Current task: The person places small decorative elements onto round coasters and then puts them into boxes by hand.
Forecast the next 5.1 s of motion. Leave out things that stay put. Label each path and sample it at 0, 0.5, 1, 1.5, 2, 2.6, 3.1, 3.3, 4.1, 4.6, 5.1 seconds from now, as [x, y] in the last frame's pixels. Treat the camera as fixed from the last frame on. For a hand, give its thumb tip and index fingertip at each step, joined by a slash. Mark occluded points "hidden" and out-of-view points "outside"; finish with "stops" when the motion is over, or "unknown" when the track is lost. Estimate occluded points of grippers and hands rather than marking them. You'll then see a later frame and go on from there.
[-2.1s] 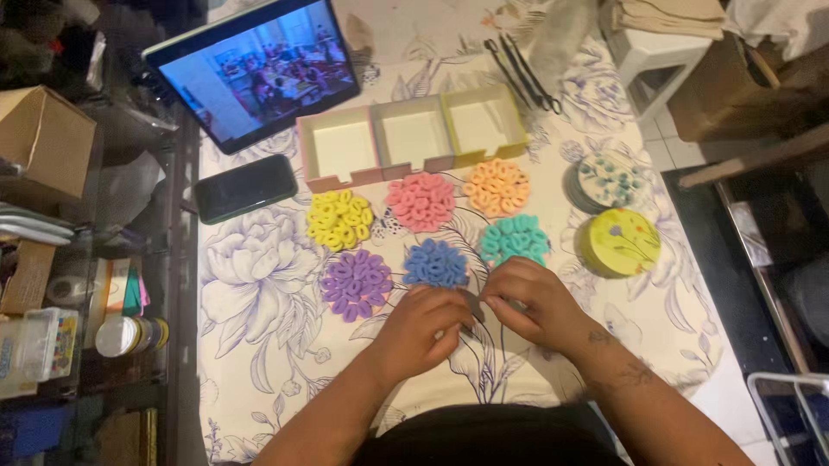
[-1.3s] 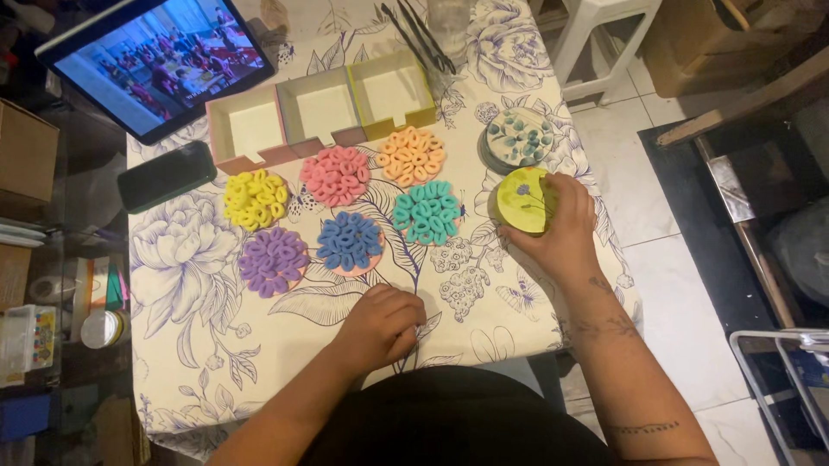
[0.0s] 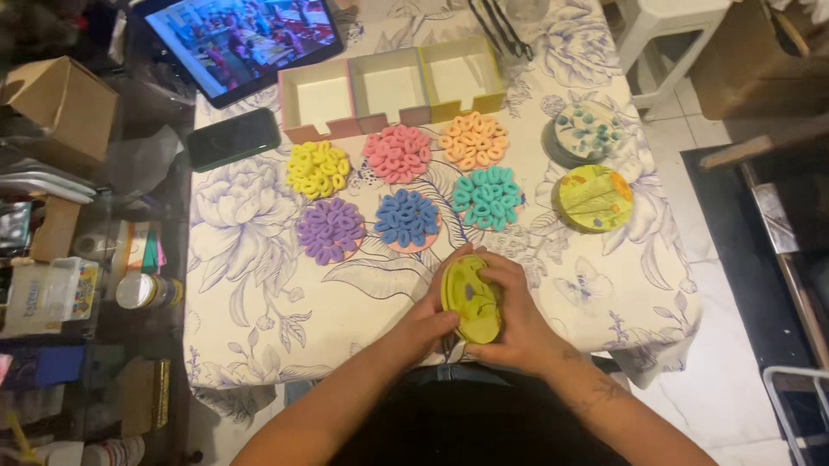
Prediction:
green floral coaster with blue flower: [475, 299] [439, 298] [432, 298] [431, 294] [431, 294] [431, 294] [431, 294] [431, 294] [429, 290] [422, 288] [413, 292]
green floral coaster with fern: [451, 293] [355, 315] [339, 306] [338, 300] [343, 299] [343, 299] [343, 299] [344, 299] [334, 296] stops
green floral coaster with orange flower: [596, 197] [596, 197] [596, 197] [596, 197] [597, 198] [604, 197] [516, 270] [508, 271] [504, 265] stops
left hand: [457, 334]/[465, 246] [345, 310]/[353, 283] [364, 342]/[323, 281] [374, 331]/[342, 284] [434, 332]/[412, 280] [434, 330]/[415, 281] [389, 329]/[360, 288] [378, 326]/[351, 287] [352, 330]/[322, 282] [355, 329]/[328, 287] [292, 298]/[291, 283]
right hand: [462, 353]/[481, 275] [429, 339]/[440, 280] [422, 338]/[429, 269] [524, 253]/[555, 210] [576, 223]/[621, 182] [584, 220]/[629, 186] [508, 308]/[530, 253] [501, 311]/[517, 249] [440, 322]/[437, 293] [433, 322]/[428, 292] [382, 268]/[373, 253]

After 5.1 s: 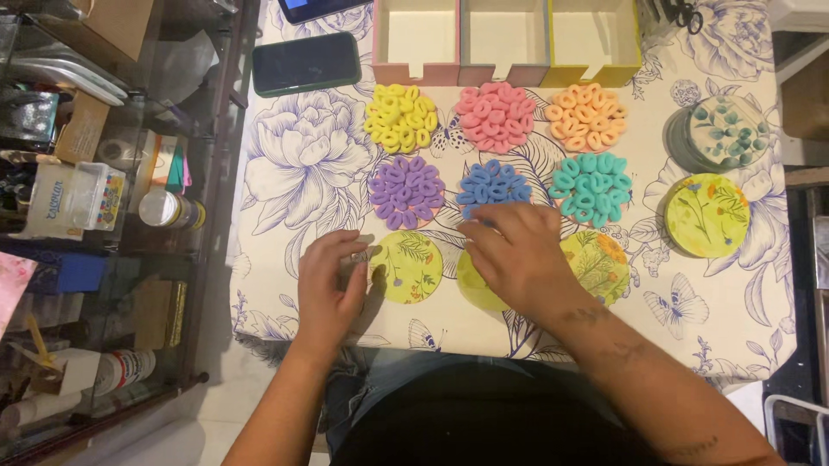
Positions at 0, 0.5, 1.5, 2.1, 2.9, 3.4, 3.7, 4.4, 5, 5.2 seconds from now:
small purple loop: hidden hidden hidden [410, 219] [479, 264] stops
small purple loop: hidden hidden hidden hidden hidden [427, 212] [446, 202] [574, 257] stops
left hand: [364, 261]/[365, 245] [349, 261]/[352, 241] [375, 264]/[369, 251] [376, 264]/[373, 250] [377, 266]/[373, 249] [375, 266]/[371, 249] [376, 266]/[373, 249] [390, 274]/[387, 255] [356, 265]/[362, 253] [357, 265]/[363, 252]
right hand: [468, 247]/[462, 229] [429, 196]/[429, 187] [413, 234]/[412, 221] [417, 232]/[417, 226] [482, 266]/[482, 262] [440, 205]/[443, 202] [455, 206]/[459, 203] [580, 273]/[583, 261] [428, 224]/[428, 213] [427, 222]/[431, 217]

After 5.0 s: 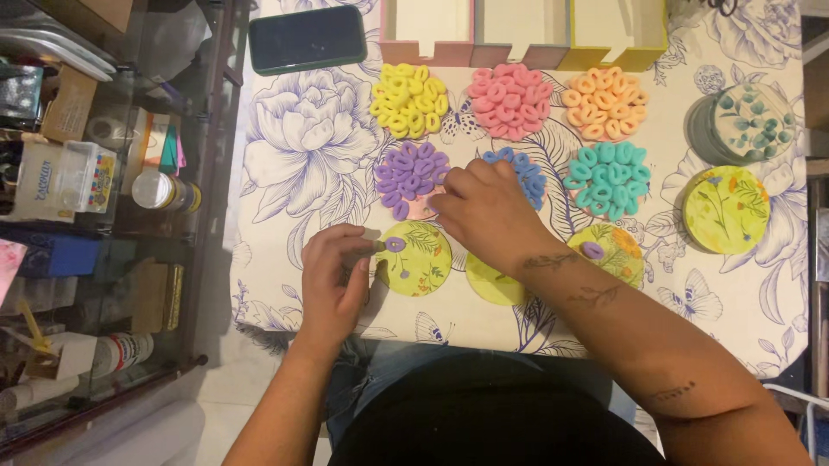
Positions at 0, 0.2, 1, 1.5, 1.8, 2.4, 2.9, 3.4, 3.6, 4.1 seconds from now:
small purple loop: [433, 207] [432, 208] [416, 248] stops
small purple loop: [400, 210] [400, 210] [397, 213] [434, 228] [457, 238] [504, 256] stops
small purple loop: hidden hidden hidden hidden hidden hidden [437, 181] [604, 236] [612, 251] [613, 255]
left hand: [363, 257]/[370, 244] [365, 257]/[371, 243] [369, 256]/[373, 244] [370, 257]/[375, 245] [371, 256]/[376, 246] [425, 303]/[409, 245] [419, 299]/[399, 245] [401, 284]/[402, 259] [394, 268]/[399, 246] [357, 250]/[363, 230]
right hand: [438, 215]/[439, 204] [436, 212]/[441, 208] [404, 218]/[404, 216] [402, 215]/[407, 215] [465, 226]/[470, 221] [498, 245]/[506, 242] [444, 185]/[448, 182] [596, 249]/[607, 242] [611, 272]/[617, 260] [477, 222]/[477, 215]

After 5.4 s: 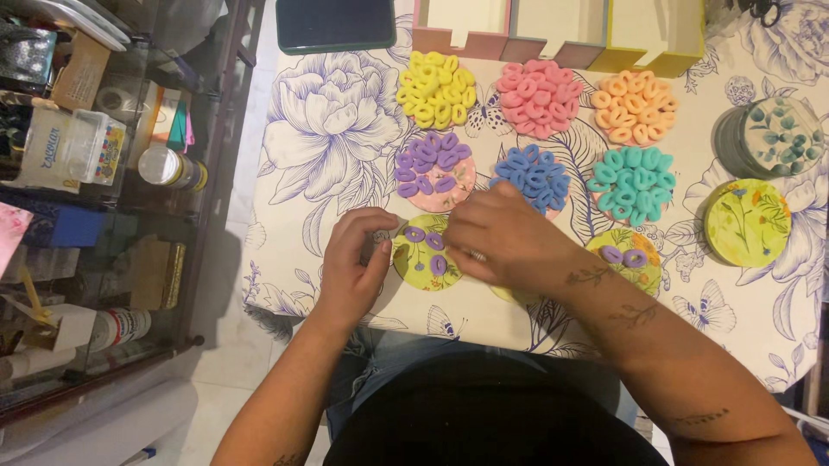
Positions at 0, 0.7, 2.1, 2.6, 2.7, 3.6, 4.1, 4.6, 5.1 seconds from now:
small purple loop: hidden [488, 212] [545, 262] stops
small purple loop: hidden hidden [446, 165] [631, 243] [650, 258] [640, 251] [638, 251] stops
left hand: [387, 238]/[394, 224] [433, 266]/[424, 235] [412, 243]/[410, 215] [418, 259]/[425, 250] [426, 262]/[433, 255] [429, 256]/[435, 248] [404, 243]/[420, 239] [384, 233]/[398, 230] [383, 233]/[397, 230]
right hand: [445, 250]/[449, 243] [483, 214]/[494, 209] [455, 171]/[454, 158] [625, 255]/[636, 241] [648, 272]/[654, 257] [642, 263]/[652, 246] [542, 220]/[538, 207] [449, 182]/[458, 179] [409, 268]/[413, 262]

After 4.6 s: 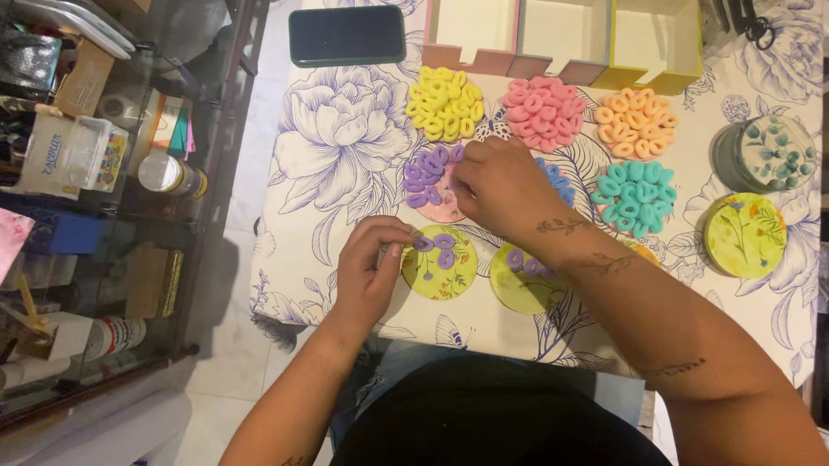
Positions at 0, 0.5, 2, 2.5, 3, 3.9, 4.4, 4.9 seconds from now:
small purple loop: hidden hidden [475, 167] [475, 167] [468, 164] [672, 243] [634, 264] [628, 259]
left hand: [397, 242]/[410, 239] [396, 242]/[409, 239] [404, 243]/[416, 241] [406, 244]/[417, 244] [400, 241]/[413, 242] [413, 243]/[427, 245] [415, 239]/[425, 242] [407, 241]/[418, 243]
right hand: [457, 192]/[467, 190] [419, 277]/[422, 271] [534, 262]/[539, 262] [537, 252]/[536, 253] [469, 175]/[473, 166] [663, 250]/[673, 249] [630, 260]/[625, 253] [515, 220]/[515, 216]

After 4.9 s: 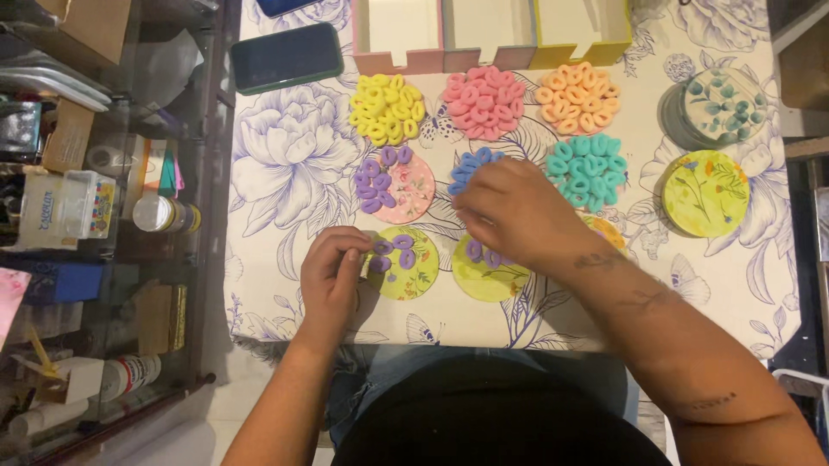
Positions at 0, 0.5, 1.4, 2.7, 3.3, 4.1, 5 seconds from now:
small purple loop: [387, 199] [383, 201] [424, 252] stops
small purple loop: hidden hidden [380, 156] [380, 156] [381, 160] [618, 245] hidden
left hand: [356, 247]/[369, 248] [345, 248]/[358, 250] [346, 247]/[361, 249] [351, 247]/[364, 250] [348, 248]/[361, 251] [362, 271]/[377, 267] [327, 239]/[337, 232]
right hand: [459, 212]/[459, 209] [388, 209]/[395, 198] [410, 193]/[408, 187] [474, 268]/[470, 266] [392, 170]/[392, 159] [612, 250]/[620, 249] [491, 236]/[493, 227]

